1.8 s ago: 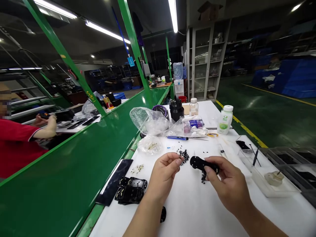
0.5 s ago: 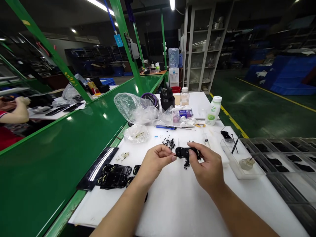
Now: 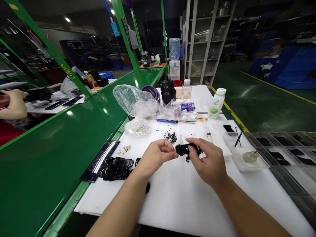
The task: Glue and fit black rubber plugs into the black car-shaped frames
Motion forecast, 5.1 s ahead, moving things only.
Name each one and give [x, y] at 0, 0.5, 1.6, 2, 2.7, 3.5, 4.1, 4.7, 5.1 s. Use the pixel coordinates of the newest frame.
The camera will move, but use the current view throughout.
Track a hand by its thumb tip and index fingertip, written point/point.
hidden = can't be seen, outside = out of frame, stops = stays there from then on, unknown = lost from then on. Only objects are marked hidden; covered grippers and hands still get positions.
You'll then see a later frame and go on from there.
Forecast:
black car-shaped frame: [188, 149] [187, 150] [187, 152] [188, 153] [184, 150] [197, 164] [198, 170] stops
thin metal glue applicator rod: [256, 151] [256, 151] [256, 151] [256, 151] hidden hidden [256, 150] [256, 149] [236, 184]
left hand: [180, 155]/[173, 151] [181, 158]/[175, 153] [181, 164]/[179, 157] [181, 166]/[179, 158] [181, 161]/[178, 152] [186, 171]/[188, 165] [186, 174]/[189, 169] stops
right hand: [192, 147]/[185, 142] [193, 148]/[185, 140] [191, 149]/[184, 142] [191, 149]/[184, 142] [265, 143]/[253, 130] unknown

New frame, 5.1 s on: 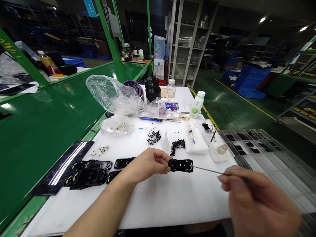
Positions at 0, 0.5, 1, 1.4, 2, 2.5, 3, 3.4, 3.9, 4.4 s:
black car-shaped frame: [181, 165] [181, 166] [181, 164] [179, 160] [181, 164] [181, 163] [181, 163] [187, 160] [184, 165] [198, 166]
thin metal glue applicator rod: [215, 172] [195, 174] [247, 155] [228, 145] stops
left hand: [169, 171]/[172, 164] [170, 172]/[172, 166] [171, 170]/[172, 165] [169, 166]/[170, 160] [170, 168]/[172, 162] [171, 163]/[172, 160] [169, 163]/[170, 159] [168, 155]/[166, 151] [158, 142]/[159, 142] [147, 150]/[151, 154]
right hand: [230, 177]/[233, 169] [194, 176]/[192, 172] [262, 153]/[264, 151] [229, 146]/[235, 139] [183, 171]/[182, 156] [182, 171]/[183, 155] [181, 171]/[183, 156] [187, 168]/[189, 155] [184, 173]/[186, 160] [197, 172]/[200, 159]

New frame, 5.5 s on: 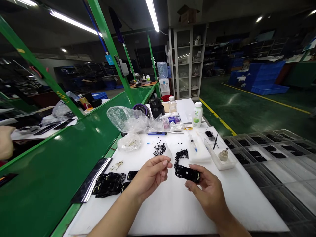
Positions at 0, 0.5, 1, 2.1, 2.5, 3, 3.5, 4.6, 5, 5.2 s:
black car-shaped frame: [187, 174] [188, 173] [189, 173] [186, 172] [184, 172] [183, 172] [182, 171] [176, 178] [177, 182] [178, 182]
left hand: [169, 162]/[170, 161] [169, 162]/[170, 164] [170, 162]/[173, 161] [172, 163]/[172, 164] [173, 163]/[174, 162] [174, 161]/[175, 161] [174, 161]/[175, 161] [172, 164]/[169, 160] [173, 168]/[171, 165] [173, 167]/[171, 165]
right hand: [187, 182]/[188, 168] [188, 180]/[190, 167] [189, 180]/[190, 167] [187, 179]/[188, 167] [184, 180]/[186, 167] [182, 179]/[184, 168] [181, 179]/[183, 168] [229, 153]/[232, 147] [226, 148]/[229, 150] [227, 152]/[235, 145]

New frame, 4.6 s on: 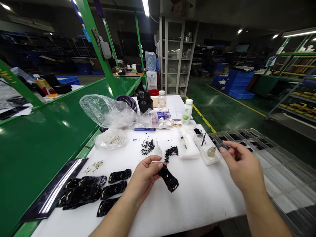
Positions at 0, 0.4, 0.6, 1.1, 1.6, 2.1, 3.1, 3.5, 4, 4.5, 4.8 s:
left hand: [164, 163]/[159, 159] [166, 168]/[161, 164] [165, 167]/[162, 164] [166, 166]/[162, 165] [167, 166]/[163, 166] [166, 166]/[164, 167] [167, 166]/[168, 167] [167, 166]/[168, 167] [167, 165]/[168, 167] stops
right hand: [219, 150]/[220, 145] [215, 145]/[217, 147] [216, 149]/[223, 142] [167, 190]/[166, 174] [169, 190]/[168, 174] stops

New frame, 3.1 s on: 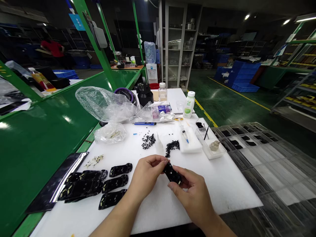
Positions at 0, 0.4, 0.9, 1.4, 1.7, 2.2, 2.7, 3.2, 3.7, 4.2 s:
left hand: [169, 160]/[169, 162] [168, 161]/[169, 162] [168, 160]/[169, 161] [169, 159]/[167, 159] [170, 160]/[167, 160] [168, 160]/[166, 161] [168, 163]/[166, 162] [169, 167]/[167, 164] [170, 165]/[167, 163] [168, 159]/[164, 159]
right hand: [171, 184]/[170, 167] [171, 184]/[171, 167] [172, 184]/[171, 167] [172, 184]/[171, 167] [172, 184]/[172, 168] [173, 185]/[171, 169] [176, 183]/[172, 170] [181, 179]/[175, 171] [180, 180]/[174, 170] [173, 185]/[173, 168]

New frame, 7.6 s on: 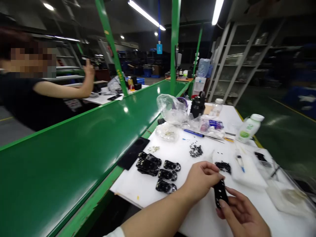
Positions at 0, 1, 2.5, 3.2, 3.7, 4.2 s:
black car-shaped frame: [220, 192] [222, 189] [225, 190] [217, 200] [198, 199] [205, 211]
left hand: [226, 178]/[219, 173] [222, 170]/[218, 172] [223, 173]/[216, 171] [213, 205]/[221, 197] [193, 204]/[200, 190] [202, 212]/[210, 203]

